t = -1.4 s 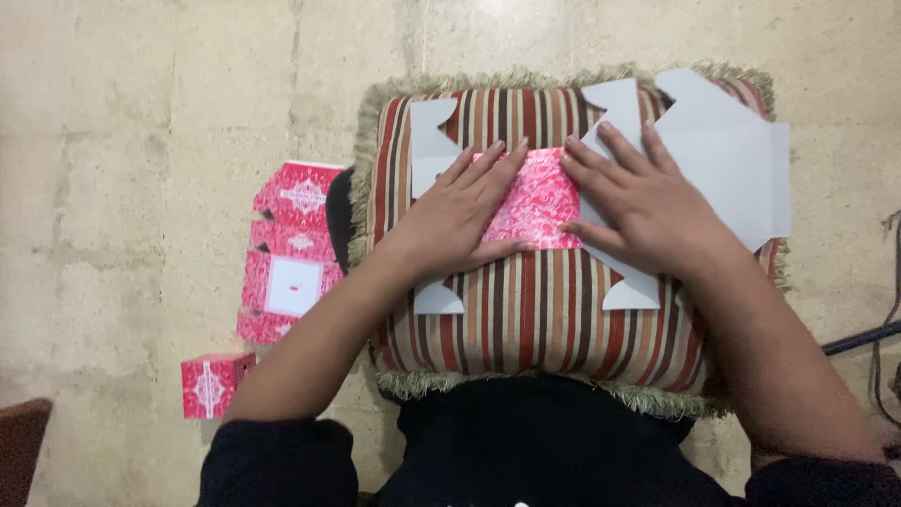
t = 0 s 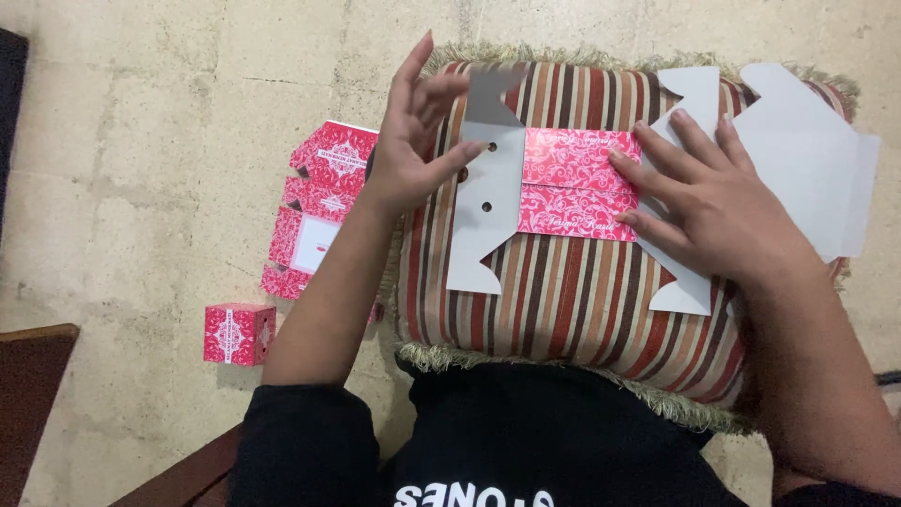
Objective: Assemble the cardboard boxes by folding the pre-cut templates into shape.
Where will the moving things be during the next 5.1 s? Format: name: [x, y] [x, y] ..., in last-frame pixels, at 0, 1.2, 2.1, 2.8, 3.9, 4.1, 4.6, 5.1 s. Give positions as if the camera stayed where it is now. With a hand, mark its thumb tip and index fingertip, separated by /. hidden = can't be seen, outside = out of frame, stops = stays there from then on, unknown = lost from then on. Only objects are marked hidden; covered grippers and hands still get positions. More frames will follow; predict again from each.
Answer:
large pink patterned cardboard box template: [605, 186] [582, 173] [610, 175] [609, 175] [604, 177] [603, 177] [605, 171] [610, 170]
left hand: [481, 142]/[427, 42] [496, 197]/[496, 148] [561, 252]/[526, 190] [549, 270]/[541, 179] [549, 271]/[547, 165] [549, 274]/[543, 164] [540, 274]/[521, 179] [550, 258]/[499, 161]
right hand: [627, 222]/[611, 153] [570, 228]/[605, 148] [537, 204]/[628, 136] [544, 205]/[617, 159] [548, 207]/[621, 144] [549, 209]/[622, 145] [545, 207]/[621, 140] [550, 201]/[624, 146]

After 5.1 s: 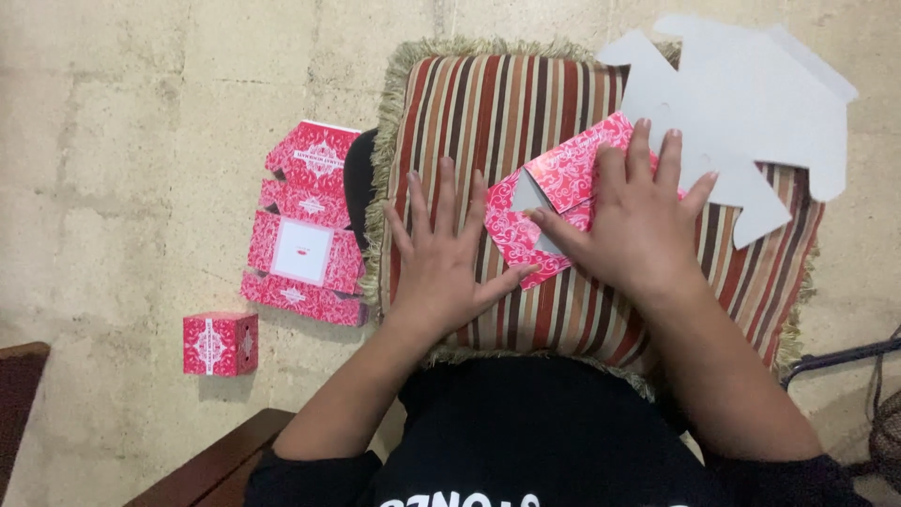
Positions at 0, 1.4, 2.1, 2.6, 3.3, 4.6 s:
large pink patterned cardboard box template: [588, 177] [619, 167] [601, 162] [598, 151] [599, 147] [590, 182]
left hand: [533, 267]/[477, 171] [507, 233]/[488, 198] [534, 213]/[525, 205] [554, 207]/[561, 183] [568, 214]/[599, 171] [625, 299]/[629, 229]
right hand: [530, 211]/[601, 152] [625, 234]/[663, 117] [600, 219]/[601, 186] [595, 225]/[593, 188] [586, 221]/[587, 200] [630, 230]/[637, 190]

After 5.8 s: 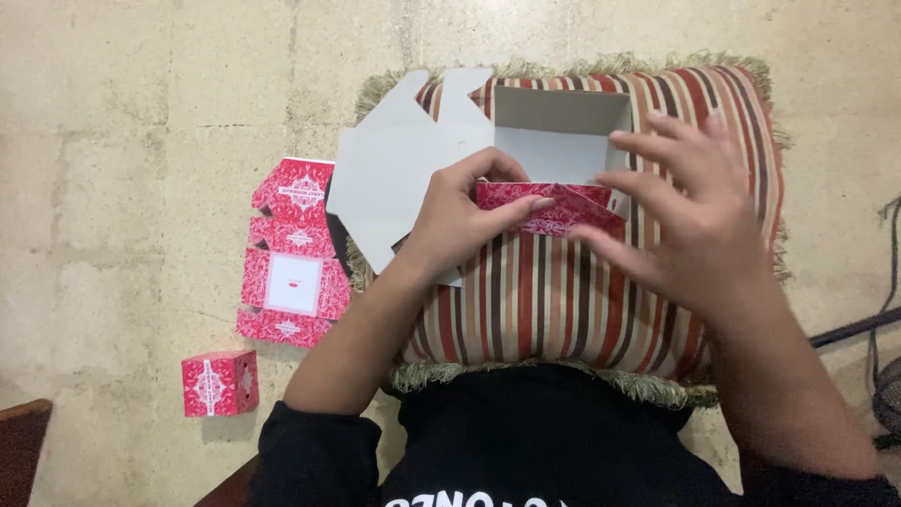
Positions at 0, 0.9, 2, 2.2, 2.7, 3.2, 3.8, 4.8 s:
left hand: [543, 205]/[529, 191] [539, 198]/[536, 164] [553, 205]/[549, 183] [550, 207]/[549, 180] [473, 297]/[445, 204] [360, 189]/[336, 170] [414, 213]/[401, 141] [456, 293]/[439, 236]
right hand: [575, 241]/[601, 181] [593, 188]/[600, 181] [577, 227]/[581, 213] [574, 226]/[583, 212] [583, 213]/[588, 197] [581, 221]/[585, 212] [579, 221]/[584, 216] [576, 215]/[584, 212]

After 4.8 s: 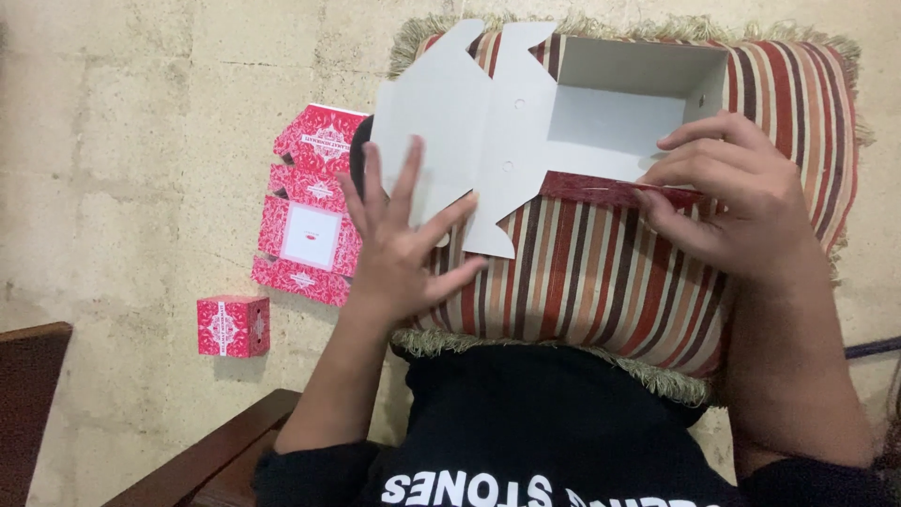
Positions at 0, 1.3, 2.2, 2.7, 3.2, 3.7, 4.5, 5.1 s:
large pink patterned cardboard box template: [591, 124] [599, 125] [596, 115] [599, 113] [627, 148] [614, 155] [597, 118] [619, 72]
left hand: [490, 263]/[480, 200] [576, 187]/[582, 166] [607, 236]/[613, 151] [610, 250]/[632, 138] [539, 222]/[566, 222] [537, 181]/[518, 188] [628, 195]/[606, 178] [604, 123]/[598, 119]
right hand: [638, 192]/[648, 189] [628, 196]/[639, 188] [625, 194]/[639, 189] [629, 193]/[641, 190] outside/[872, 96] [798, 111]/[802, 89] [731, 117]/[761, 111] [717, 159]/[720, 116]

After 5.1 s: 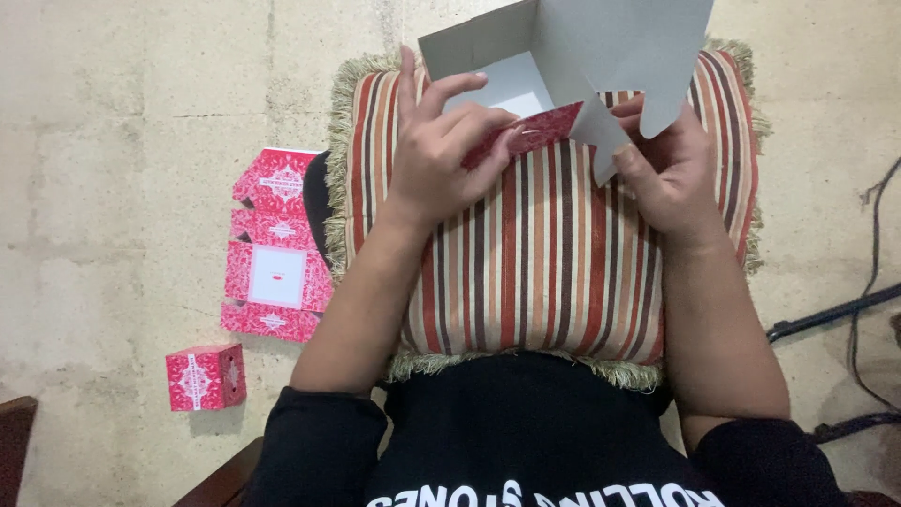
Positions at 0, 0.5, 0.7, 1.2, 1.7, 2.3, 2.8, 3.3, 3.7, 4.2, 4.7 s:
large pink patterned cardboard box template: [524, 85] [512, 87] [520, 89] [540, 92] [541, 95] [536, 95] [536, 94] [522, 109] [539, 154] [552, 149] [568, 175]
left hand: [517, 130]/[512, 127] [502, 133]/[491, 133] [511, 143]/[499, 141] [519, 142]/[503, 143] [522, 145]/[508, 151] [535, 166]/[515, 131] [526, 150]/[522, 144] [403, 100]/[402, 70] [414, 141]/[454, 116] [464, 131]/[450, 89] [472, 116]/[459, 87]
right hand: [620, 151]/[620, 114] [594, 176]/[587, 133] [572, 179]/[566, 133] [575, 140]/[597, 118] [569, 142]/[584, 117] [559, 153]/[554, 123] [564, 156]/[548, 127] [543, 190]/[560, 142] [585, 241]/[602, 143] [632, 209]/[605, 100] [738, 196]/[604, 89]

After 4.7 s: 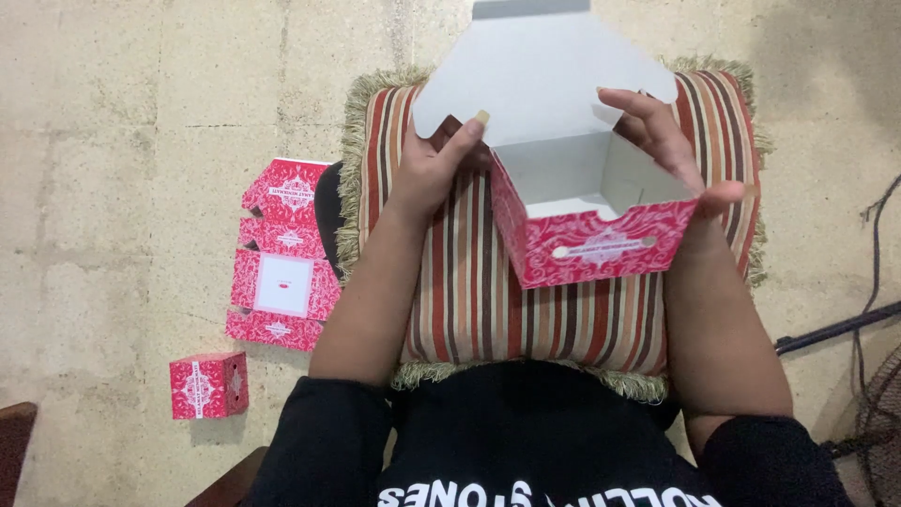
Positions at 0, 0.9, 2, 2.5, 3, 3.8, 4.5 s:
large pink patterned cardboard box template: [574, 180] [507, 189] [533, 206] [536, 232] [555, 248] [571, 267] [568, 268]
left hand: [482, 124]/[469, 96] [480, 128]/[458, 70] [490, 144]/[487, 125] [473, 125]/[470, 136] [461, 121]/[470, 159] [501, 118]/[489, 170] [491, 109]/[486, 151]
right hand: [740, 199]/[609, 99] [627, 183]/[630, 165] [630, 154]/[604, 156] [614, 170]/[587, 152] [612, 160]/[596, 124] [601, 135]/[583, 168] [549, 179]/[556, 141]

